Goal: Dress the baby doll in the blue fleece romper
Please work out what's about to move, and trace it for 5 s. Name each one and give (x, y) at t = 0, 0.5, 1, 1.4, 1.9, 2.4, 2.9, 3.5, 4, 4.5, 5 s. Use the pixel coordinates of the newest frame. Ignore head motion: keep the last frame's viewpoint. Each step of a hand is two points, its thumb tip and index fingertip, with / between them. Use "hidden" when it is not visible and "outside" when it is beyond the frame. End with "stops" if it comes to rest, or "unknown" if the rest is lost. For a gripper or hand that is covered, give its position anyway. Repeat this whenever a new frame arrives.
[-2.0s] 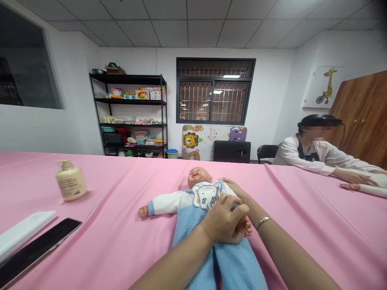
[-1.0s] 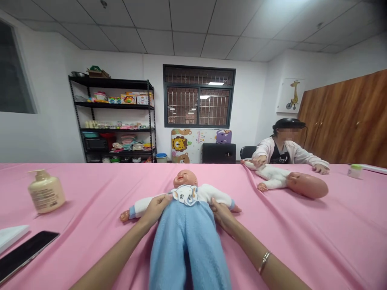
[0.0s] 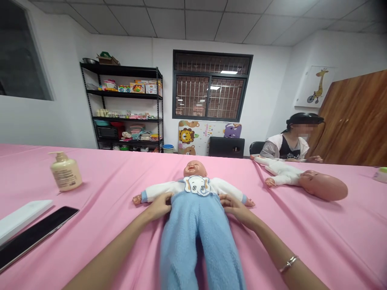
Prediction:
left hand: (172, 208)/(177, 204) (173, 205)/(176, 204) (174, 205)/(179, 204) (178, 206)/(181, 199) (178, 199)/(180, 197) (171, 204)/(174, 204) (174, 192)/(173, 198) (173, 189)/(171, 194) (175, 194)/(174, 198) (174, 205)/(177, 206) (173, 199)/(174, 201)
right hand: (221, 209)/(218, 202) (222, 203)/(225, 204) (216, 205)/(215, 204) (219, 197)/(214, 198) (219, 194)/(213, 198) (219, 192)/(214, 194) (221, 200)/(219, 204) (221, 196)/(221, 200) (219, 204)/(221, 200) (219, 198)/(224, 208) (225, 202)/(221, 204)

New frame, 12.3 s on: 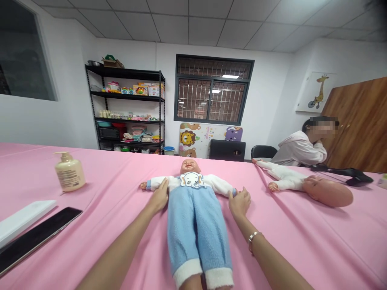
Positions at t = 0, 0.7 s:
left hand: (166, 193)/(169, 180) (179, 196)/(179, 194)
right hand: (231, 191)/(243, 187) (221, 189)/(223, 191)

